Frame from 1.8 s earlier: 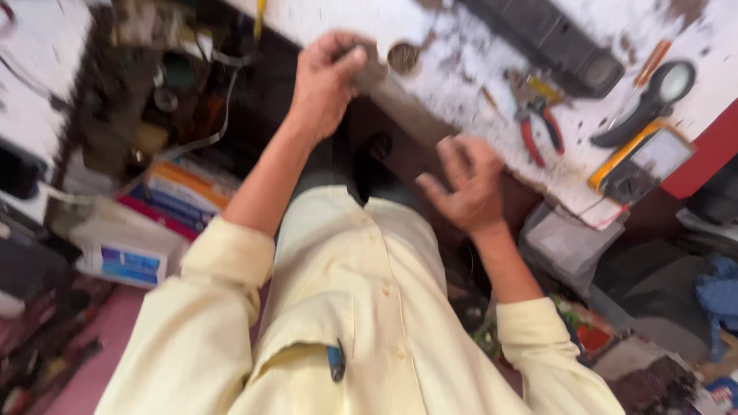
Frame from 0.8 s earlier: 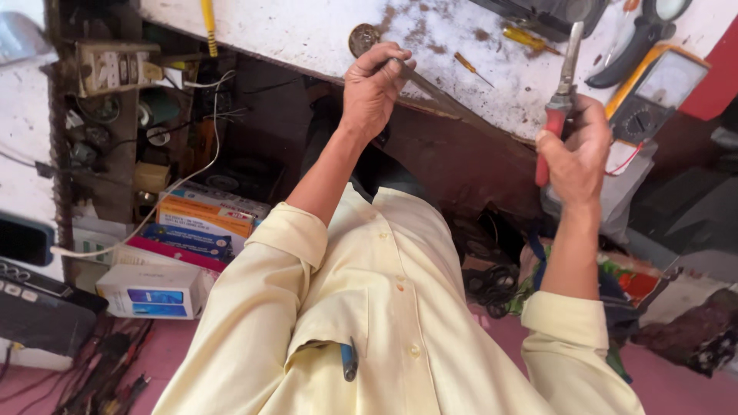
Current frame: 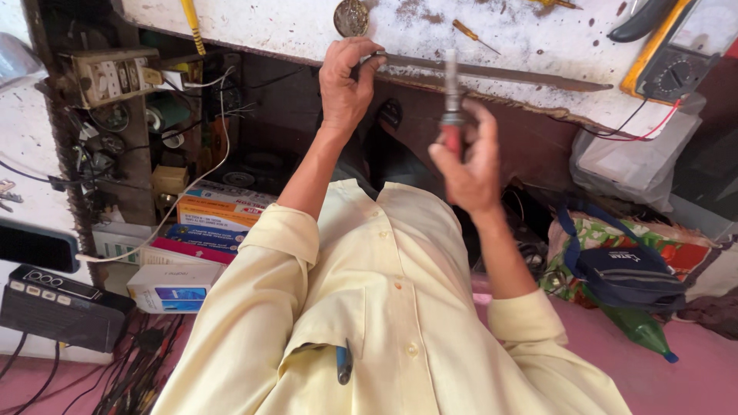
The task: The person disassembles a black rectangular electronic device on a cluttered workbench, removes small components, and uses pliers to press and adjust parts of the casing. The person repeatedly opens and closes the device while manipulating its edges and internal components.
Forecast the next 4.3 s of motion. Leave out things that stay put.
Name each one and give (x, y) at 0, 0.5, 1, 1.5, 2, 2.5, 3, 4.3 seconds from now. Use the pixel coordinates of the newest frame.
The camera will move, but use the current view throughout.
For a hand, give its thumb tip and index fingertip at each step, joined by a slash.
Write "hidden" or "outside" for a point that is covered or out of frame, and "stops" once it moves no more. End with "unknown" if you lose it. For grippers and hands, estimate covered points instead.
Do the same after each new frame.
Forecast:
red-handled pliers: (453, 118) (394, 122) (398, 120) (408, 120) (393, 120) (395, 121) (401, 110) (556, 71)
long mesh speaker grille: (490, 71) (494, 81) (497, 59) (498, 59) (498, 57) (498, 49) (498, 47) outside
left hand: (378, 57)/(375, 49) (372, 66)/(375, 63) (370, 70)/(374, 64) (372, 66)/(375, 64) (369, 69)/(373, 67) (369, 67)/(371, 65) (367, 69)/(372, 65) outside
right hand: (435, 146)/(463, 99) (379, 143)/(409, 96) (381, 145)/(409, 101) (386, 142)/(420, 95) (378, 151)/(407, 103) (376, 149)/(408, 100) (381, 137)/(411, 91) (543, 110)/(578, 64)

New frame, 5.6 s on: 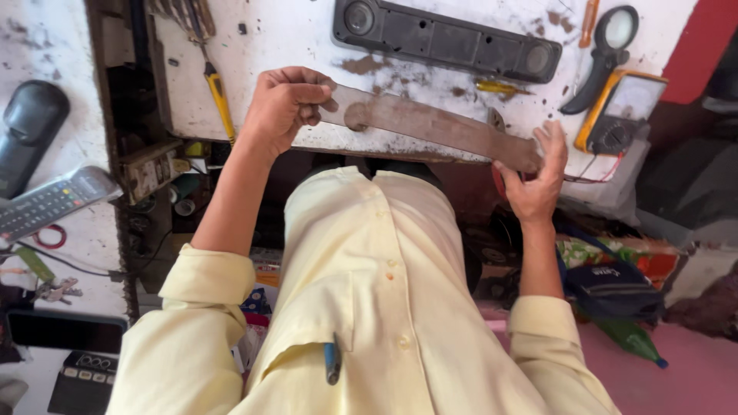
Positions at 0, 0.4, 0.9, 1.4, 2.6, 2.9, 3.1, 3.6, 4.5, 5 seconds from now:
long mesh speaker grille: (429, 124) (430, 54) (438, 44) (436, 49) (432, 49) (432, 49) (432, 45) (405, 46) (392, 45) (392, 42)
black rectangular speaker body: (445, 41) (445, 41) (437, 51) (436, 51) (431, 51) (432, 50) (431, 46) (400, 47) (382, 47) (382, 42)
left hand: (324, 88)/(323, 87) (289, 15)/(309, 24) (315, 25)/(312, 22) (317, 28)/(308, 21) (311, 36)/(306, 33) (312, 39)/(307, 38) (310, 36)/(304, 37) (319, 78)/(291, 17) (313, 57)/(296, 10) (308, 45)/(300, 8)
right hand: (496, 160)/(551, 123) (535, 90)/(554, 68) (540, 57)/(559, 32) (539, 58)/(560, 38) (525, 56)/(555, 37) (524, 53)/(555, 32) (515, 55)/(552, 28) (401, 80)/(408, 33) (395, 80)/(388, 31) (382, 73)/(395, 35)

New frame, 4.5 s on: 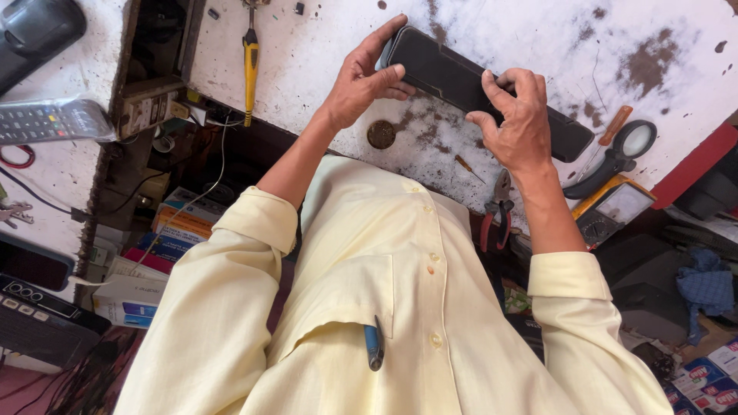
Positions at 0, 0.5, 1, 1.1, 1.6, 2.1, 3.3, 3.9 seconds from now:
red-handled pliers: (499, 207) (499, 207) (499, 207) (499, 207) hidden hidden (506, 204) (462, 99)
long mesh speaker grille: (479, 90) (480, 87) (491, 96) (491, 98) (492, 99) (500, 101) (492, 110) (487, 107)
black rectangular speaker body: (479, 93) (480, 91) (491, 98) (491, 99) (492, 99) (500, 98) (495, 100) (489, 96)
left hand: (400, 73)/(398, 21) (400, 60)/(402, 20) (399, 64)/(403, 24) (400, 64)/(404, 26) (397, 65)/(404, 27) (398, 60)/(408, 24) (408, 64)/(410, 31) (404, 68)/(407, 34)
right hand: (465, 120)/(480, 76) (459, 111)/(483, 81) (431, 53)/(437, 44) (431, 57)/(435, 48) (427, 54)/(436, 51) (434, 46)/(439, 41) (484, 214)/(514, 197) (438, 129)/(456, 83)

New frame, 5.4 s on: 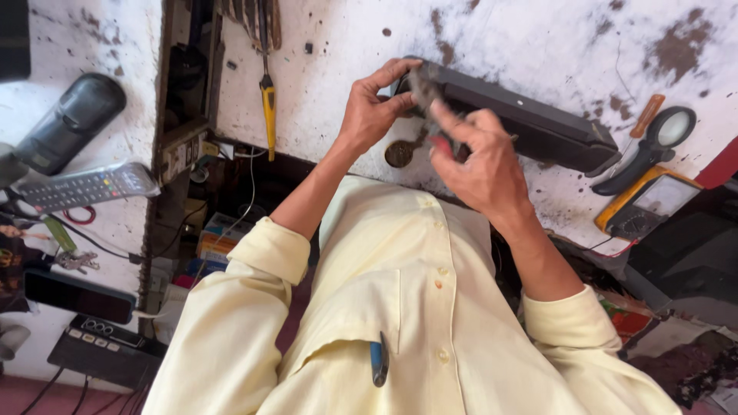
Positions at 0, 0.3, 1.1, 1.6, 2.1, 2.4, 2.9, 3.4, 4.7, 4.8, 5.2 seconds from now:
red-handled pliers: (441, 124) (438, 123) (456, 120) (440, 109) (448, 107) (501, 133) (494, 182) (489, 167) (517, 175) (517, 176) (505, 167)
long mesh speaker grille: (503, 124) (505, 123) (509, 121) (510, 119) (511, 119) (515, 121) (543, 124) (546, 125) (506, 110) stops
black rectangular speaker body: (505, 113) (507, 112) (509, 117) (510, 116) (510, 115) (516, 118) (544, 122) (546, 125) (506, 110) stops
left hand: (417, 100)/(422, 68) (418, 99)/(421, 66) (420, 88)/(417, 58) (418, 94)/(413, 53) (415, 92)/(412, 55) (421, 89)/(417, 52) (460, 108)/(481, 77) (467, 105)/(487, 80) (484, 113)/(487, 84) stops
right hand: (436, 152)/(438, 103) (434, 154)/(439, 105) (445, 147)/(456, 105) (442, 134)/(438, 89) (448, 133)/(443, 89) (489, 152)/(511, 110) (475, 200)/(501, 173) (473, 183)/(497, 156) (499, 188)/(532, 165) (501, 188)/(534, 166) (482, 185)/(512, 158)

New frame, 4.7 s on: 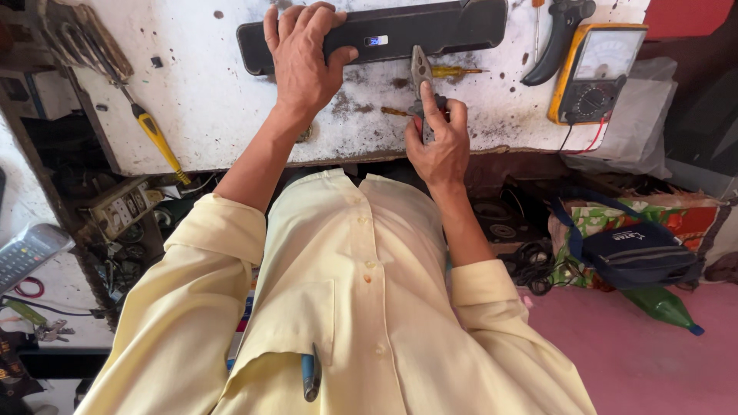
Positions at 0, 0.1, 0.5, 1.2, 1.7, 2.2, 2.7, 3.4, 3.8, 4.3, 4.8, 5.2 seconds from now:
red-handled pliers: (423, 101) (420, 102) (405, 98) (469, 91) (482, 88) (488, 67) (513, 63) (480, 41) (481, 55) (507, 58) (493, 59) (525, 43)
long mesh speaker grille: (374, 37) (370, 38) (374, 34) (343, 46) (349, 40) (353, 31) stops
black rectangular speaker body: (374, 37) (370, 38) (374, 34) (344, 43) (350, 38) (354, 29) stops
left hand: (355, 50)/(337, 19) (356, 48)/(338, 16) (355, 48)/(339, 15) (423, 44)/(420, 4) (428, 44)/outside (419, 69)/(424, 11) (405, 72)/(422, 19) (404, 72)/(424, 21) (405, 56)/(425, 18) (409, 58)/(425, 13) (437, 64)/outside (434, 62)/outside
right hand: (416, 123)/(428, 83) (415, 122)/(426, 83) (396, 126)/(402, 84) (449, 112)/(478, 77) (466, 112)/(497, 73) (475, 93)/(500, 49) (495, 89)/(520, 48) (466, 76)/(477, 29) (467, 84)/(484, 35) (485, 82)/(513, 38) (480, 84)/(506, 43) (501, 65)/(529, 26)

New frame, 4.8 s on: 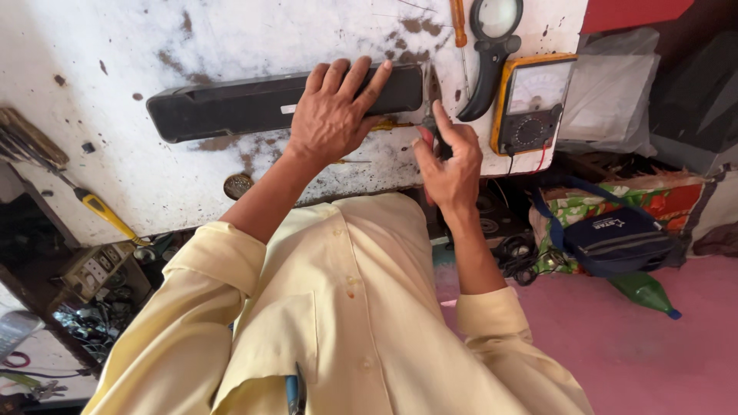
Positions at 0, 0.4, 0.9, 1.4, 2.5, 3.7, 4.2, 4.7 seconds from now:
red-handled pliers: (431, 118) (460, 101) (424, 111) (448, 137) (362, 124) (397, 153) (387, 146) (383, 141)
long mesh speaker grille: (286, 108) (287, 108) (286, 107) (283, 105) (298, 95) stops
black rectangular speaker body: (286, 100) (287, 102) (286, 100) (283, 103) (297, 93) stops
left hand: (378, 120)/(387, 59) (376, 118)/(385, 58) (377, 114)/(383, 56) (378, 110)/(380, 49) (275, 129)/(257, 83) (331, 112)/(334, 85) (329, 113)/(335, 86) (325, 115)/(334, 84)
right hand: (422, 141)/(441, 102) (439, 125)/(462, 83) (416, 136)/(426, 91) (429, 150)/(456, 119) (361, 145)/(361, 103) (385, 168)/(399, 143) (380, 167)/(383, 133) (379, 160)/(384, 122)

